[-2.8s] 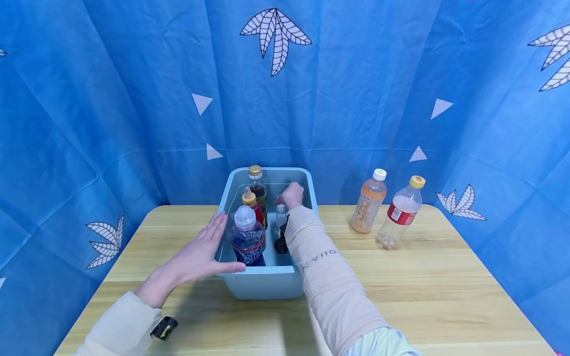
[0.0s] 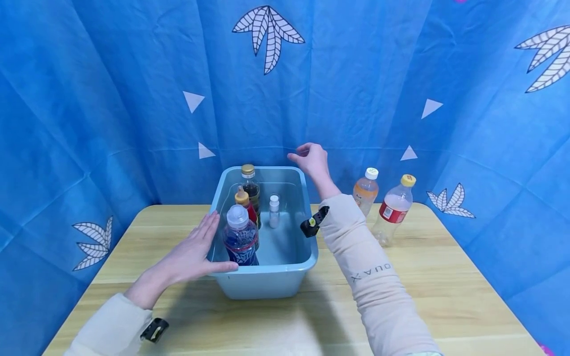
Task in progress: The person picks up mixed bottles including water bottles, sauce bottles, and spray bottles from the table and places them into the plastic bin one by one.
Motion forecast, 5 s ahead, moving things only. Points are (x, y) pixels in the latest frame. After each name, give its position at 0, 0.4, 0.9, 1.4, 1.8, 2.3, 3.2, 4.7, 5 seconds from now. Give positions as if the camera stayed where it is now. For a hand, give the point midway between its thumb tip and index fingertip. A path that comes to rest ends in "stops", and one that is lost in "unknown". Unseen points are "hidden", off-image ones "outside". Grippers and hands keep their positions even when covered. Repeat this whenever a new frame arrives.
right hand: (290, 153) (301, 153) (314, 160) (329, 171) (342, 180) (358, 187) (390, 187) (410, 179) (408, 182)

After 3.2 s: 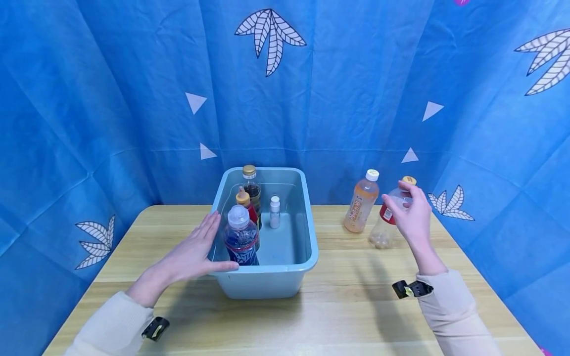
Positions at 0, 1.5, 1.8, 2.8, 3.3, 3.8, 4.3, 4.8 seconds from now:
clear bottle with red label and yellow cap: (389, 215) (392, 214) (391, 214) (391, 213) (390, 211) (387, 214) (383, 215) (374, 212)
right hand: (390, 189) (410, 181) (408, 183) (406, 184) (407, 183) (404, 185) (398, 186) (390, 179)

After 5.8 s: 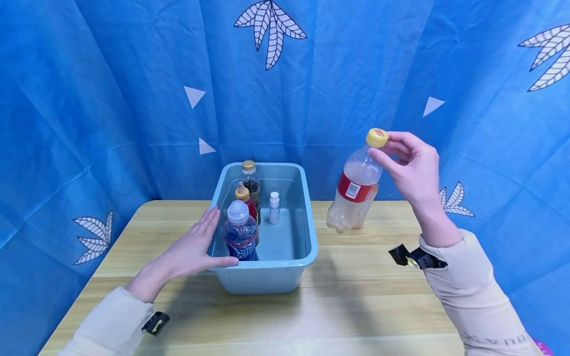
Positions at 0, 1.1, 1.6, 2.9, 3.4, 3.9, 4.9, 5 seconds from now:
clear bottle with red label and yellow cap: (355, 185) (325, 163) (305, 162) (291, 187) (287, 194) (283, 201) (280, 210) (280, 210)
right hand: (373, 142) (338, 114) (318, 115) (294, 150) (288, 160) (283, 168) (279, 179) (279, 180)

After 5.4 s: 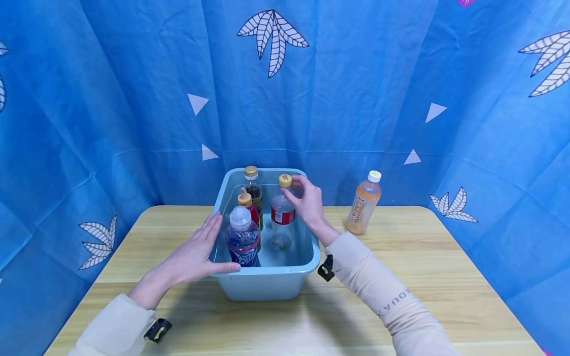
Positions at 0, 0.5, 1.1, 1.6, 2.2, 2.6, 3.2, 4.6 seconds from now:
right hand: (281, 185) (280, 184) (282, 184) (291, 186) (310, 189) (323, 192) (342, 191) (372, 174)

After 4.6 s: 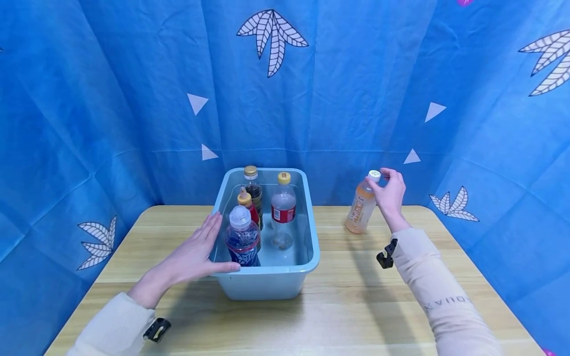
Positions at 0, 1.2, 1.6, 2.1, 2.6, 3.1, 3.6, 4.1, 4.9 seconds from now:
orange drink bottle with white cap: (362, 205) (361, 205) (361, 206) (361, 207) (357, 212) (352, 213) (348, 212) (346, 210) (329, 209)
right hand: (372, 173) (371, 176) (372, 177) (372, 177) (367, 180) (362, 178) (358, 172) (356, 163) (346, 150)

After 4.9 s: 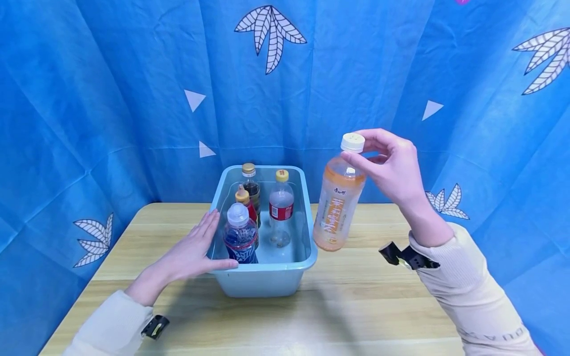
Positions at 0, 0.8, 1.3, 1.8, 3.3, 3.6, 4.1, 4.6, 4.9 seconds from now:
orange drink bottle with white cap: (338, 198) (311, 195) (300, 199) (295, 206) (282, 230) (281, 232) (281, 233) stops
right hand: (345, 146) (318, 141) (304, 149) (297, 163) (280, 199) (278, 201) (278, 203) (274, 205) (274, 205)

